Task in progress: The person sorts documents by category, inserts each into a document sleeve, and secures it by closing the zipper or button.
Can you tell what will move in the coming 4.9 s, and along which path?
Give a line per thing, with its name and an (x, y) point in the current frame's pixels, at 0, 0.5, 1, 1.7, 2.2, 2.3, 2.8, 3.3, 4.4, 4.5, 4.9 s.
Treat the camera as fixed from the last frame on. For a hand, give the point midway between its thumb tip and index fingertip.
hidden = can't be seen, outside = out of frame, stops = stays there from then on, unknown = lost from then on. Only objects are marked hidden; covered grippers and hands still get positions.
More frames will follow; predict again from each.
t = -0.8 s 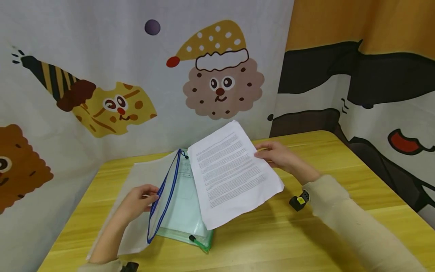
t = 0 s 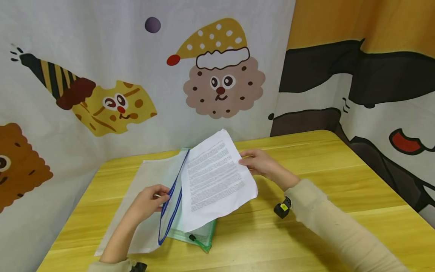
printed white paper document: (215, 180) (204, 183) (193, 186) (178, 184) (169, 197) (169, 197) (165, 199) (164, 200) (163, 197) stops
clear document sleeve with blue zipper: (144, 202) (146, 204) (150, 204) (158, 201) (166, 199) (167, 199) (165, 199) (164, 200) (165, 197) stops
left hand: (170, 196) (175, 198) (179, 197) (186, 194) (193, 193) (193, 193) (189, 195) (188, 196) (204, 193) (208, 186) (215, 171)
right hand: (239, 160) (230, 163) (219, 166) (203, 178) (197, 183) (196, 186) (201, 167) (206, 148) (212, 155) stops

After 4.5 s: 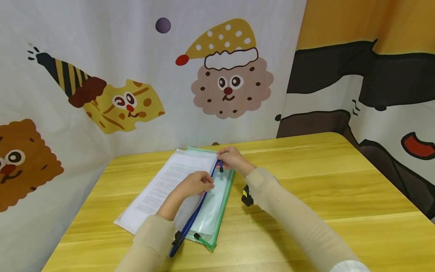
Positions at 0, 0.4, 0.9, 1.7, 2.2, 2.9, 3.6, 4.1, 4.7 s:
printed white paper document: (170, 195) (170, 194) (169, 195) (170, 195) (171, 195) (173, 195) (172, 195) (165, 196) (139, 194)
clear document sleeve with blue zipper: (171, 196) (171, 195) (171, 195) (171, 195) (172, 196) (174, 196) (173, 196) (166, 197) (139, 195)
left hand: (214, 186) (221, 171) (221, 171) (218, 177) (206, 191) (186, 219) (153, 264) (141, 265) (125, 227)
right hand: (218, 156) (219, 156) (220, 158) (221, 157) (222, 157) (222, 156) (222, 156) (214, 154) (188, 147)

